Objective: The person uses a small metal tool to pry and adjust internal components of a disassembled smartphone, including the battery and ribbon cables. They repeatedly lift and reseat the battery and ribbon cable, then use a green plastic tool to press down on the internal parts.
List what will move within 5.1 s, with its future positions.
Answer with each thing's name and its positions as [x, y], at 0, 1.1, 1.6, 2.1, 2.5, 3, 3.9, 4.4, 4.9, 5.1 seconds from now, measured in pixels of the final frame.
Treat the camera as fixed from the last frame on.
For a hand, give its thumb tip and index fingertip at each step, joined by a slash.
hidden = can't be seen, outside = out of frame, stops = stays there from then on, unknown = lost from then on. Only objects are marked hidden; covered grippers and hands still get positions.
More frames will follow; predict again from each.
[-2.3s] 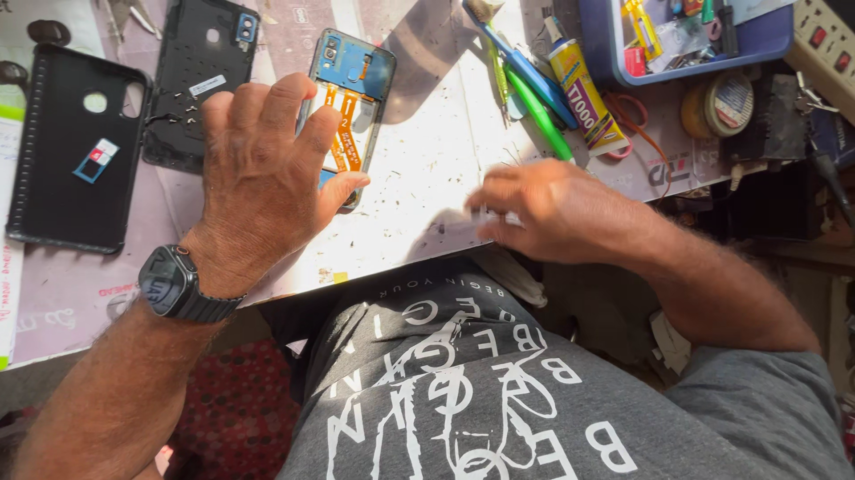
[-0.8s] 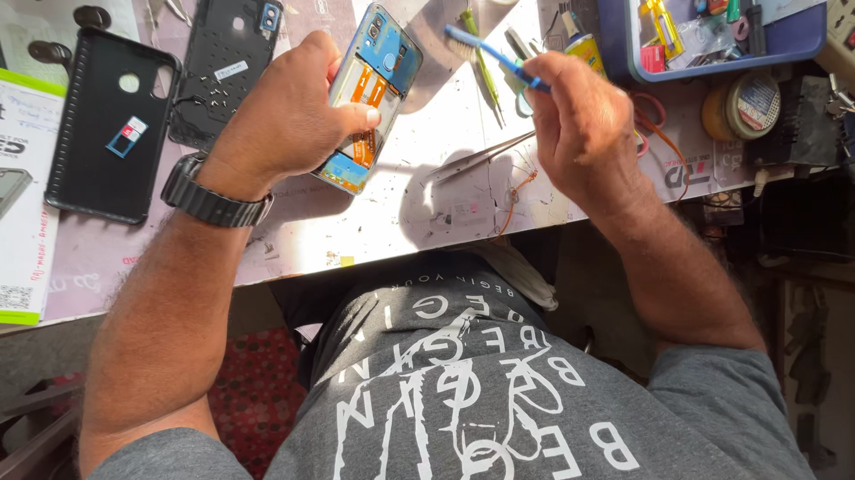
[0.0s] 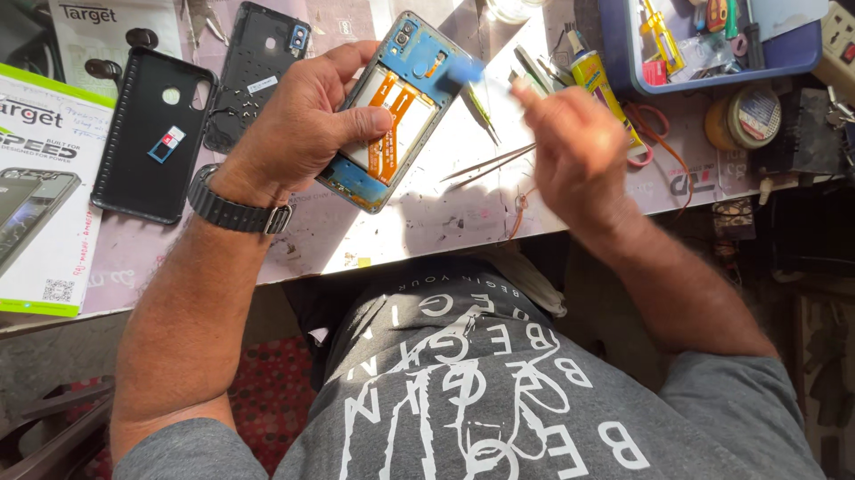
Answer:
opened blue smartphone with orange ribbon cables: [397, 112] [401, 88] [418, 85] [405, 70] [401, 65] [396, 66] [401, 73] [421, 83] [411, 116] [411, 116]
blue toothbrush: [514, 97] [574, 148] stops
left hand: [396, 117]/[407, 53] [398, 92]/[391, 19] [409, 95]/[395, 21] [411, 88]/[378, 20] [405, 80]/[375, 18] [408, 83]/[364, 22] [411, 87]/[376, 28] [435, 103]/[412, 67] [421, 82]/[398, 58] [423, 81]/[399, 63]
right hand: [518, 128]/[497, 102] [462, 161]/[477, 144] [444, 140]/[419, 140] [446, 117]/[428, 129] [446, 80]/[432, 98] [452, 62]/[435, 101] [450, 92]/[441, 102] [472, 67]/[455, 70] [444, 56]/[441, 95] [447, 53]/[432, 84]

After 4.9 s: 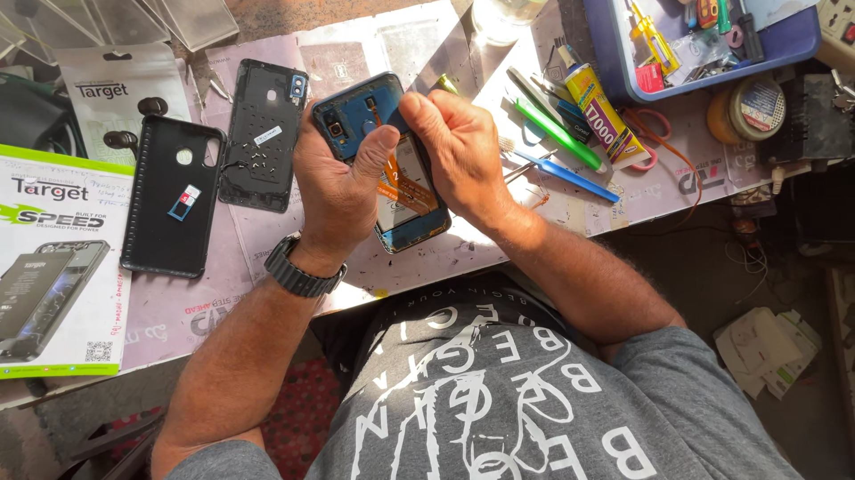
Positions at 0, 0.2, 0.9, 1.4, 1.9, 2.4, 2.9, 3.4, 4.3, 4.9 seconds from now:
opened blue smartphone with orange ribbon cables: [385, 164] [385, 164] [389, 174] [391, 178] [389, 182] [368, 170] [368, 171] [364, 164] [363, 170] [348, 170]
left hand: [389, 134]/[365, 110] [391, 133]/[367, 114] [398, 140]/[373, 126] [402, 144]/[377, 127] [402, 146]/[377, 124] [373, 131]/[352, 117] [376, 137]/[350, 119] [369, 131]/[336, 120] [360, 129]/[341, 121] [347, 126]/[317, 104]
right hand: [411, 102]/[415, 138] [414, 99]/[403, 129] [411, 97]/[404, 125] [418, 102]/[421, 138] [424, 103]/[412, 134] [420, 155]/[413, 163] [423, 149]/[406, 164] [387, 183]/[374, 174] [406, 174]/[404, 187] [417, 211]/[409, 224]

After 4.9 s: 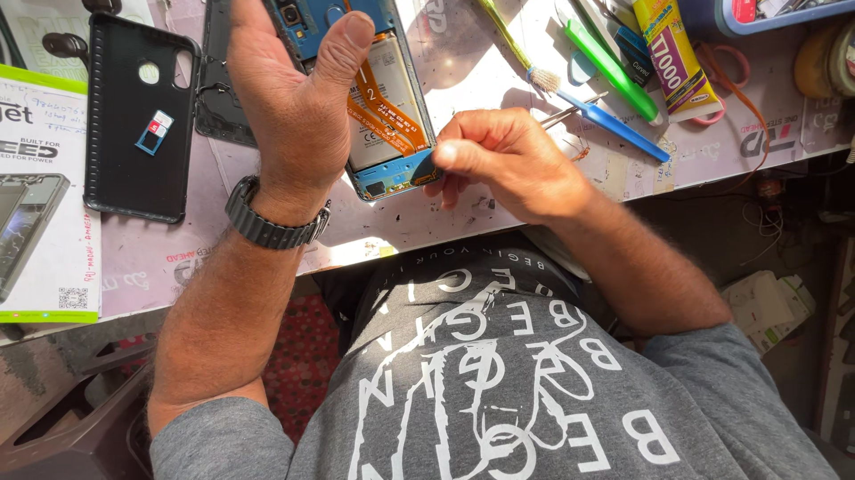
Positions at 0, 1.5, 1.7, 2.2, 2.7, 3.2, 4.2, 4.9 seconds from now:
left hand: [361, 28]/outside [351, 34]/[319, 26] [356, 36]/[321, 23] [362, 34]/[322, 14] [351, 33]/outside [366, 43]/[325, 13] [355, 35]/[332, 29] [363, 41]/[331, 19]
right hand: [442, 150]/[430, 165] [469, 138]/[442, 151] [445, 113]/[441, 147] [436, 124]/[428, 142] [443, 145]/[435, 163] [454, 196]/[428, 162] [432, 186]/[445, 180] [440, 181]/[445, 175]

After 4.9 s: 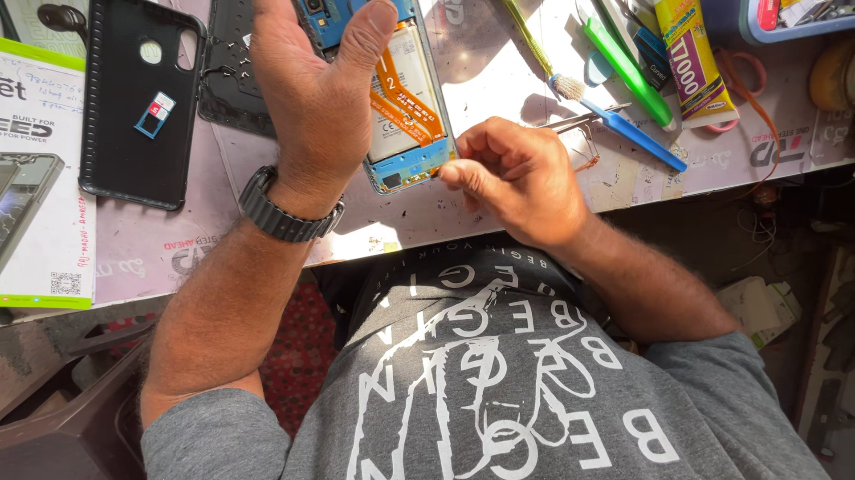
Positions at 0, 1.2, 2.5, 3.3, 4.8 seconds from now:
opened blue smartphone with orange ribbon cables: [379, 80] [438, 123] [438, 126] [437, 142] [476, 79]
left hand: [381, 14]/outside [479, 99]/[430, 47] [464, 100]/[430, 60] [479, 129]/[435, 92] [452, 150]/[494, 73]
right hand: [449, 170]/[454, 164] [458, 38]/[454, 42] [440, 63]/[458, 40] [495, 73]/[472, 67] outside

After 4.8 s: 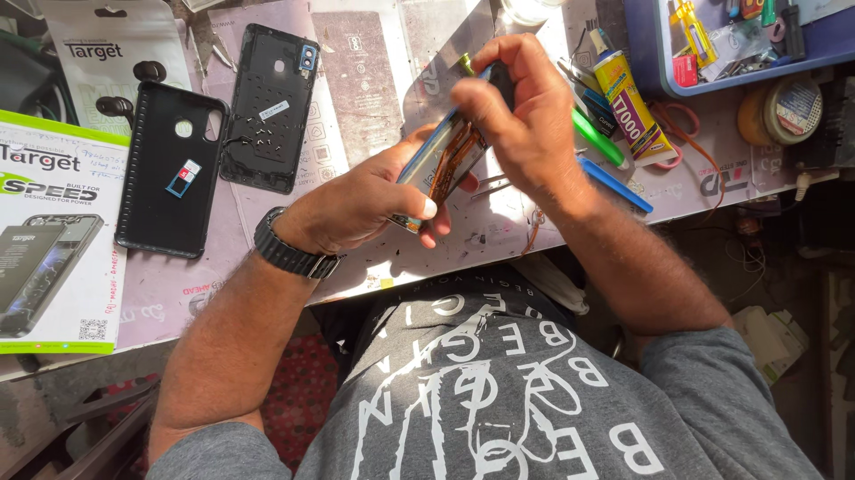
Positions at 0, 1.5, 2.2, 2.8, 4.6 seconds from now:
opened blue smartphone with orange ribbon cables: [448, 149] [455, 163] [394, 114] [387, 155] [387, 155]
yellow-green precision screwdriver: [466, 64] [466, 64] [466, 64] [466, 64] [366, 96]
left hand: [430, 206]/[465, 142] [418, 211]/[469, 163] [392, 146]/[343, 127] [406, 275]/[375, 212] [283, 86]/[285, 96]
right hand: [456, 84]/[472, 61] [523, 101]/[493, 61] [438, 161]/[435, 143] [515, 182]/[505, 175] [361, 113]/[358, 54]

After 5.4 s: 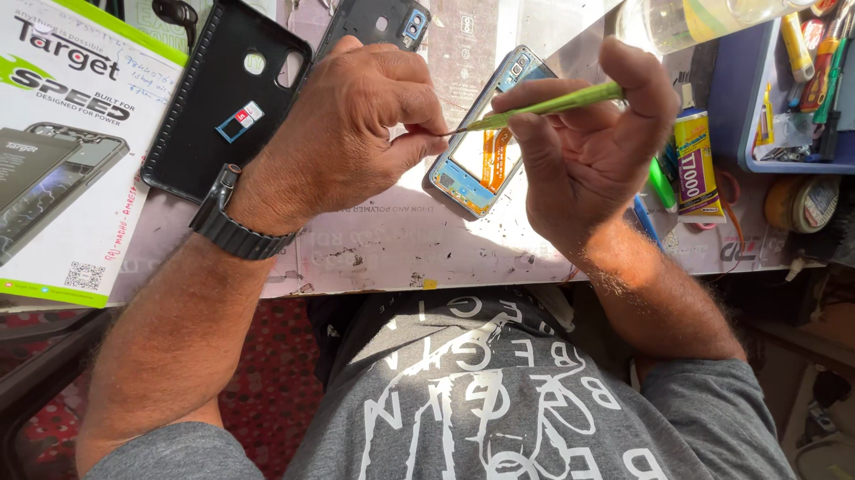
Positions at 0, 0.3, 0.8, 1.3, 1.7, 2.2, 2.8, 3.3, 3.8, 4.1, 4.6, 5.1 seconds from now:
opened blue smartphone with orange ribbon cables: [493, 133] [493, 133] [493, 133] [493, 133] [492, 133] [488, 140] [493, 143] [497, 149] [497, 151] [490, 149] [490, 138] [480, 139]
yellow-green precision screwdriver: [541, 108] [570, 129] [582, 125] [583, 133] [609, 111] [562, 91] [557, 99] [556, 103] [546, 109] [524, 103] [523, 88] [512, 91]
left hand: [449, 140]/[432, 143] [466, 150]/[446, 153] [480, 147]/[455, 149] [475, 138]/[458, 142] [462, 178]/[446, 124] [465, 210]/[452, 172] [475, 206]/[466, 172] [477, 211]/[467, 174] [480, 206]/[472, 173] [462, 204]/[461, 169] [488, 231]/[463, 163] [478, 230]/[459, 150]
right hand: [520, 118]/[614, 51] [549, 143]/[661, 84] [555, 138]/[667, 81] [554, 141]/[674, 94] [578, 121]/[697, 70] [545, 103]/[618, 44] [545, 117]/[608, 58] [541, 122]/[602, 63] [527, 121]/[594, 72] [534, 107]/[548, 70] [524, 81]/[528, 42] [514, 90]/[512, 57]

